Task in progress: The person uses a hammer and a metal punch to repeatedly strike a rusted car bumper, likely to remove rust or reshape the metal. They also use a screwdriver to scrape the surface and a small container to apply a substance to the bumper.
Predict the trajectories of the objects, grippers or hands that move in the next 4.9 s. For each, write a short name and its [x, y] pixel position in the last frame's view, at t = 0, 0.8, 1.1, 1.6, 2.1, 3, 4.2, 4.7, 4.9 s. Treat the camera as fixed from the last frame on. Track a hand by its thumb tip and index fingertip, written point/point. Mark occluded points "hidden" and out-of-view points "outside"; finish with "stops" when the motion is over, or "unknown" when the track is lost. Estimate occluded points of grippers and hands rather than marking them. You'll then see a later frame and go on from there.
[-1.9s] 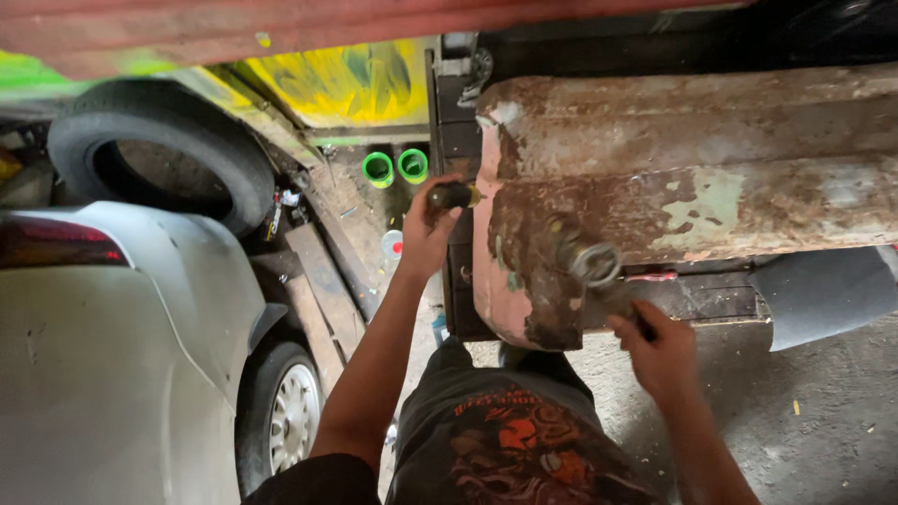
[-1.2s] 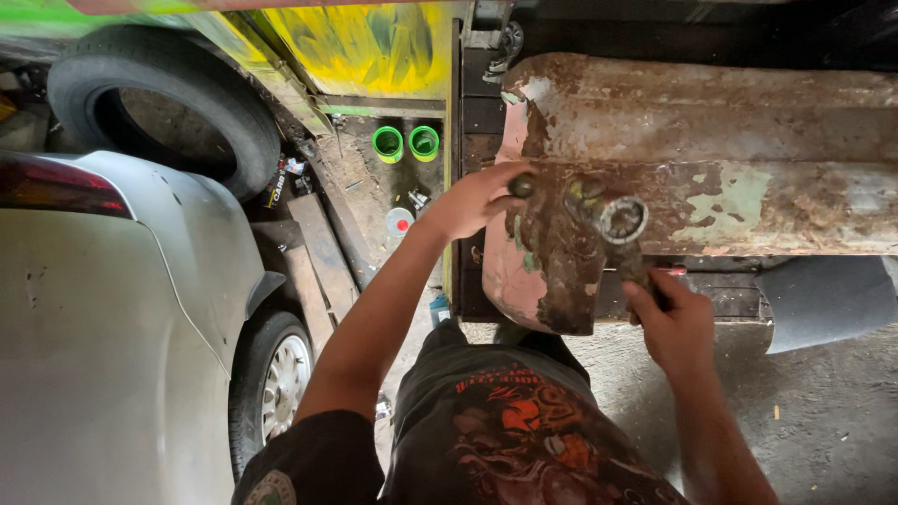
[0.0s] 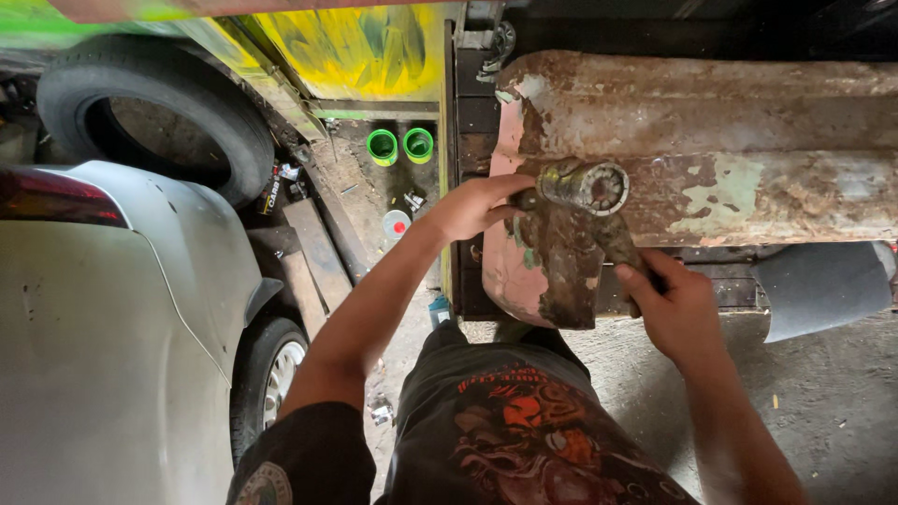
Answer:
metal-headed hammer with black grip: [617, 245] [631, 253] [627, 256] [594, 265] [601, 254] [626, 256] [619, 248] [611, 249] [593, 243]
black and yellow screwdriver: [525, 199] [491, 192] [496, 201] [513, 216] [513, 209] [492, 204] [488, 214] [498, 205] [509, 214]
left hand: [516, 215]/[532, 180] [488, 209]/[501, 178] [496, 217]/[509, 185] [507, 224]/[529, 192] [507, 223]/[526, 185] [494, 219]/[502, 188] [492, 230]/[498, 200] [501, 221]/[510, 194] [509, 230]/[516, 194]
right hand: [622, 273]/[628, 259] [635, 279]/[628, 274] [632, 283]/[626, 275] [601, 292]/[615, 276] [608, 280]/[618, 266] [633, 285]/[626, 277] [627, 273]/[620, 265] [618, 274]/[615, 273] [604, 271]/[613, 264]

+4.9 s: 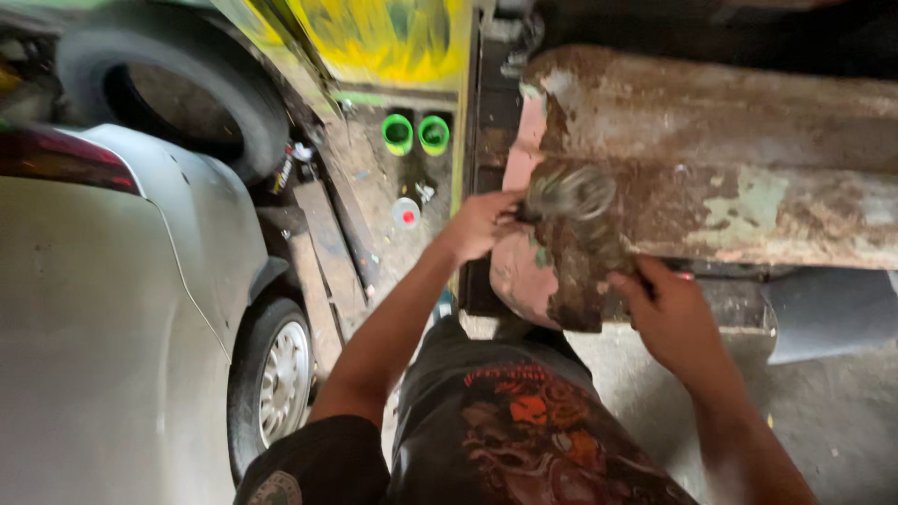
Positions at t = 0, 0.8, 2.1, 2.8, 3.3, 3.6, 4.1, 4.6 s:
metal-headed hammer with black grip: [608, 248] [595, 258] [659, 259] [652, 273] [632, 273] [626, 277] [659, 282] [616, 272]
black and yellow screwdriver: [523, 212] [514, 214] [542, 206] [545, 229] [549, 226] [538, 232] [541, 219] [535, 222]
left hand: [522, 228]/[532, 193] [517, 231]/[523, 199] [548, 226]/[547, 188] [547, 249]/[556, 210] [552, 248]/[557, 218] [541, 249]/[553, 213] [539, 238]/[552, 201] [538, 242]/[543, 207]
right hand: [617, 277]/[626, 271] [605, 286]/[613, 279] [671, 284]/[653, 281] [655, 303]/[647, 296] [640, 307]/[641, 295] [640, 312]/[637, 309] [667, 311]/[654, 317] [628, 309]/[634, 309]

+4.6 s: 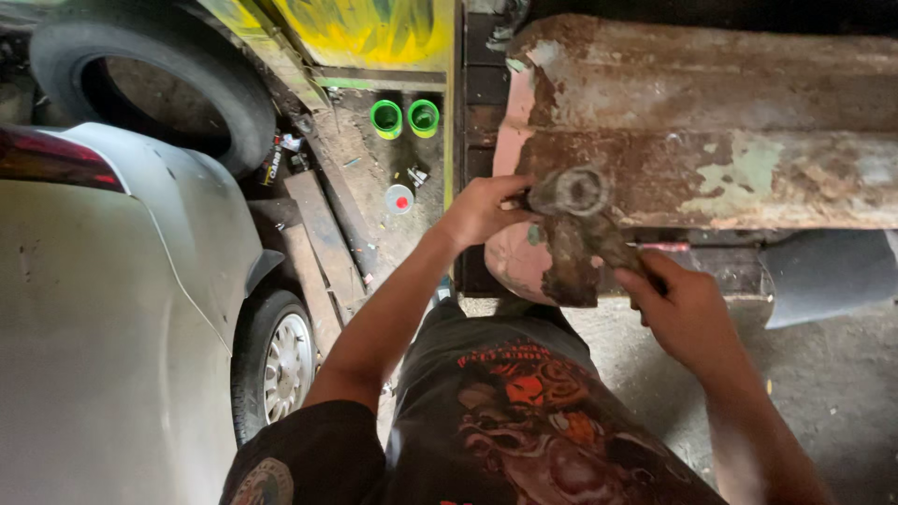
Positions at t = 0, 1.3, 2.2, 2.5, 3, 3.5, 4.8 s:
metal-headed hammer with black grip: [610, 245] [637, 272] [718, 292] [683, 307] [691, 314] [696, 330] [710, 240]
black and yellow screwdriver: [528, 199] [487, 206] [562, 234] [550, 253] [609, 282] [643, 294] [632, 274]
left hand: [532, 219]/[536, 183] [498, 224]/[493, 189] [555, 235]/[538, 208] [549, 255]/[532, 231] [617, 302]/[615, 266] [640, 313]/[648, 276] [646, 275]/[636, 247]
right hand: [624, 282]/[630, 282] [633, 305]/[635, 309] [708, 323]/[705, 316] [677, 340]/[680, 323] [679, 336]/[680, 327] [689, 354]/[700, 337] [714, 253]/[724, 231]

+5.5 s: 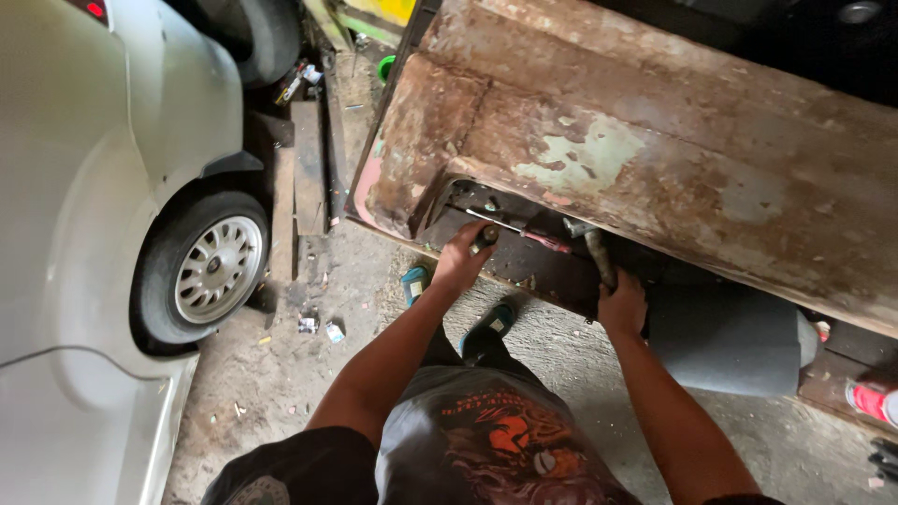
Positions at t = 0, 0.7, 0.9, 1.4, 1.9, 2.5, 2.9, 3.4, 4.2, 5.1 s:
metal-headed hammer with black grip: [599, 255] [598, 257] [601, 261] [606, 270] [619, 303] [603, 271] stops
black and yellow screwdriver: [484, 238] [527, 250] [531, 248] [521, 219] [593, 274] [785, 408] [856, 453] outside outside outside
left hand: [499, 244]/[493, 214] [537, 264]/[537, 232] [541, 263]/[542, 229] [525, 237]/[534, 200] [598, 295]/[622, 267] [779, 431]/[809, 411] [842, 471]/[877, 457] outside outside outside
right hand: [595, 274]/[614, 250] [594, 275]/[605, 257] [593, 274]/[607, 258] [596, 289]/[611, 278] [653, 351]/[670, 344] [820, 484]/[828, 468] [865, 503]/[888, 487] outside outside outside

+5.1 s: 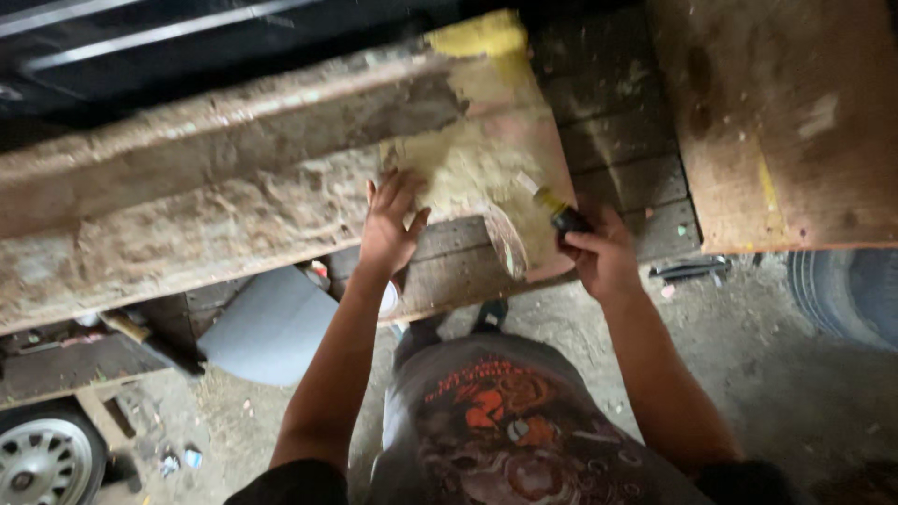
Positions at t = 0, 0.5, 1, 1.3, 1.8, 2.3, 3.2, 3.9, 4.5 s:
black and yellow screwdriver: [556, 209] [593, 208] [558, 244] [524, 285] [482, 328] [500, 303] [499, 290] [499, 299] [483, 296]
left hand: [428, 213]/[422, 180] [418, 212]/[400, 177] [403, 203]/[374, 155] [416, 220]/[398, 168] [416, 226]/[397, 174] [425, 267]/[451, 227] [463, 248]/[484, 194] [454, 232]/[482, 195] [453, 231]/[481, 195]
right hand: [575, 235]/[581, 202] [614, 220]/[623, 202] [554, 253]/[563, 229] [530, 287]/[527, 301] [465, 322]/[475, 322] [472, 296]/[490, 298] [495, 301]/[497, 307] [480, 302]/[480, 306] [460, 300]/[458, 309]

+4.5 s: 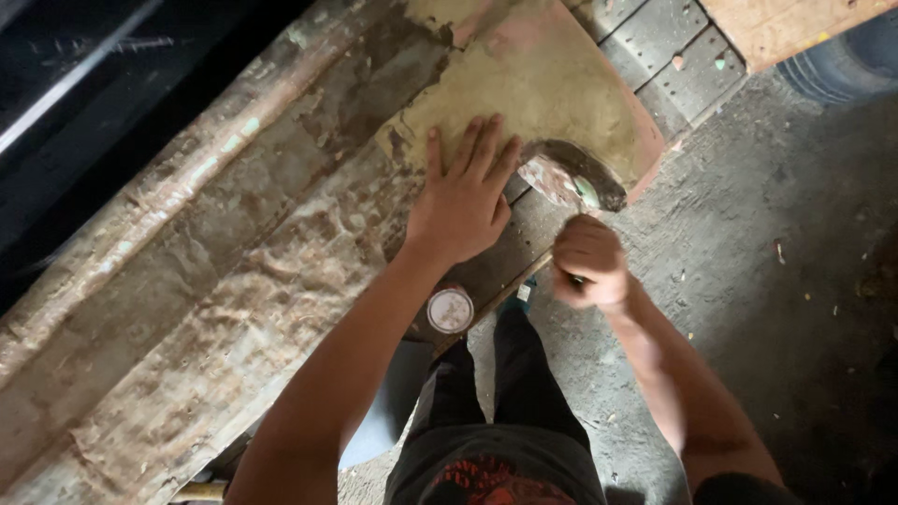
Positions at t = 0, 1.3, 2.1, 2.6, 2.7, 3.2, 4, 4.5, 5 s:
black and yellow screwdriver: [579, 248] [571, 251] [566, 247] [574, 268] [595, 262] [629, 169] [484, 192] [438, 271] [423, 343]
left hand: [498, 196]/[511, 137] [497, 202]/[511, 137] [492, 206]/[507, 144] [497, 198]/[508, 139] [498, 199]/[504, 143] [445, 237]/[458, 176] [334, 409]/[268, 396] [268, 449]/[203, 439] [266, 484]/[224, 465]
right hand: [554, 267]/[559, 278] [539, 268]/[553, 285] [540, 249]/[544, 265] [552, 269]/[572, 280] [580, 268]/[582, 268] [648, 177]/[673, 133] [507, 179]/[488, 175] [473, 270]/[450, 253] [452, 351]/[417, 329]

